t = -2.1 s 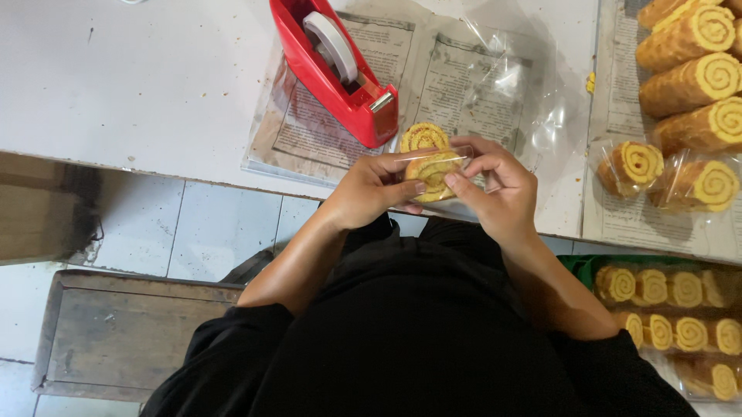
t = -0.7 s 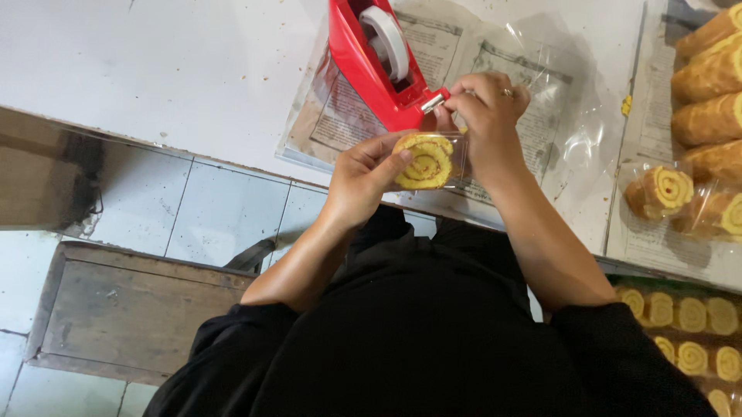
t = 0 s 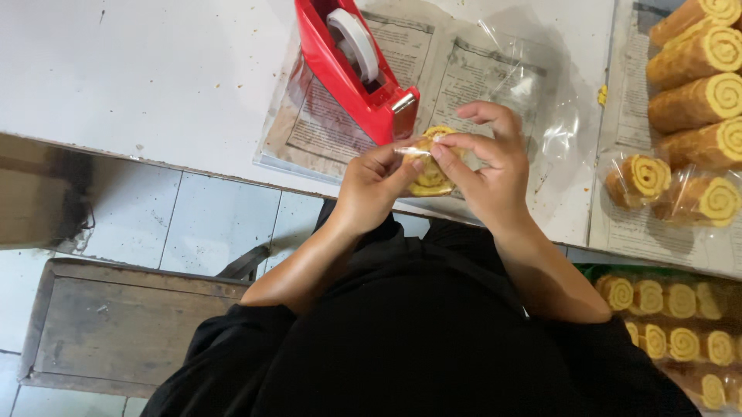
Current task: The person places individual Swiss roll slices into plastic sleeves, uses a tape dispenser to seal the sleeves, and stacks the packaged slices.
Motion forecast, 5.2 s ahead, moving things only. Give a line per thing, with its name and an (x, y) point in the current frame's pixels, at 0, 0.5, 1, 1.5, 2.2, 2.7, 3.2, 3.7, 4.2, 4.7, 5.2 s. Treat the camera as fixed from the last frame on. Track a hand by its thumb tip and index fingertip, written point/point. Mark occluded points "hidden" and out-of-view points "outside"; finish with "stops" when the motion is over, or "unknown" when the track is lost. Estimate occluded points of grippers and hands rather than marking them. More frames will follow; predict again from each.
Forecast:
yellow Swiss roll slice: (428, 169) (469, 189) (519, 177) stops
yellow Swiss roll slice: (438, 137) (438, 137) (438, 137) (438, 137) (438, 137) (460, 133) (454, 143) (467, 173) (463, 175) (451, 160) (462, 164)
clear plastic sleeve: (427, 162) (466, 186) (508, 180) stops
clear plastic sleeve: hidden hidden hidden (563, 140) (441, 145) (403, 137) (447, 155) (478, 172) (485, 174) (467, 160) (481, 159)
left hand: (424, 157)/(425, 141) (460, 182)/(464, 159) (463, 157)/(460, 122) (450, 148)/(452, 121) (422, 136)/(432, 115) (400, 139)/(397, 99) (424, 150)/(441, 122) (434, 155)/(470, 157) (455, 162)/(462, 156) (449, 152)/(459, 147) (457, 164)/(462, 149)
right hand: (432, 147)/(439, 140) (478, 184)/(482, 164) (529, 155)/(534, 155) (561, 128)/(562, 126) (445, 169)/(454, 152) (454, 150)/(478, 113) (438, 161)/(514, 117) (493, 137)/(496, 121) (483, 194)/(514, 139) (453, 235)/(486, 196) (492, 165)/(502, 171)

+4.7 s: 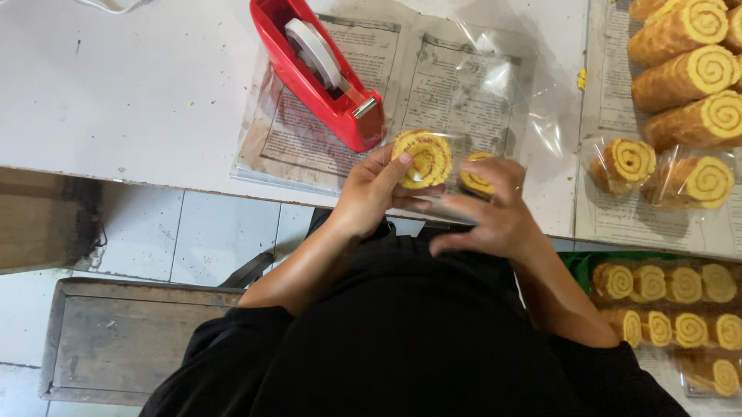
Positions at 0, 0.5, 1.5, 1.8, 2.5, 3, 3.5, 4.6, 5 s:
yellow Swiss roll slice: (422, 159) (432, 163) (354, 153) (350, 154) (371, 157) (423, 155) (470, 166) (488, 172) (488, 172)
clear plastic sleeve: (431, 160) (444, 158) (370, 150) (368, 151) (388, 154) (421, 149) (470, 165) (483, 178) (483, 178)
clear plastic sleeve: hidden hidden hidden hidden hidden hidden hidden (495, 79) (384, 145)
left hand: (410, 153)/(424, 146) (420, 165)/(429, 148) (344, 161)/(355, 151) (340, 161)/(352, 149) (364, 160)/(368, 150) (421, 159)/(422, 150) (463, 169)/(460, 159) (418, 139)/(423, 117) (374, 129)/(384, 108)
right hand: (424, 236)/(450, 196) (451, 164)/(461, 170) (361, 83)/(366, 87) (352, 98)/(358, 102) (403, 119)/(408, 125) (430, 149)/(433, 145) (480, 156)/(481, 140) (495, 120)/(496, 114) (413, 173)/(422, 136)

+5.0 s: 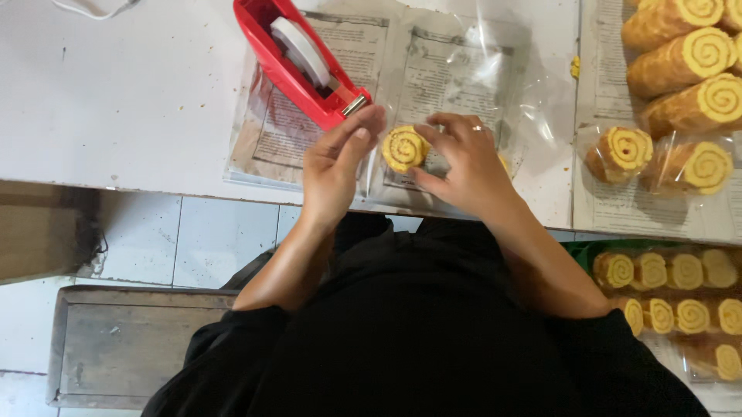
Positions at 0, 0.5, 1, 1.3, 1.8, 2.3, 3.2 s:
yellow Swiss roll slice: (405, 148) (409, 136) (422, 134) (430, 121) (452, 124) (411, 136) (423, 154)
clear plastic sleeve: (377, 145) (353, 132) (372, 140) (380, 109) (387, 150) (403, 156) (421, 160)
left hand: (366, 130)/(375, 108) (341, 133)/(344, 114) (359, 137)/(365, 121) (363, 139)/(357, 135) (392, 158)/(388, 121) (390, 160)/(395, 128) (392, 151)/(411, 144)
right hand: (407, 172)/(415, 134) (398, 164)/(414, 113) (410, 158)/(432, 105) (428, 140)/(443, 95) (440, 156)/(470, 94) (397, 158)/(424, 111) (454, 146)/(430, 146)

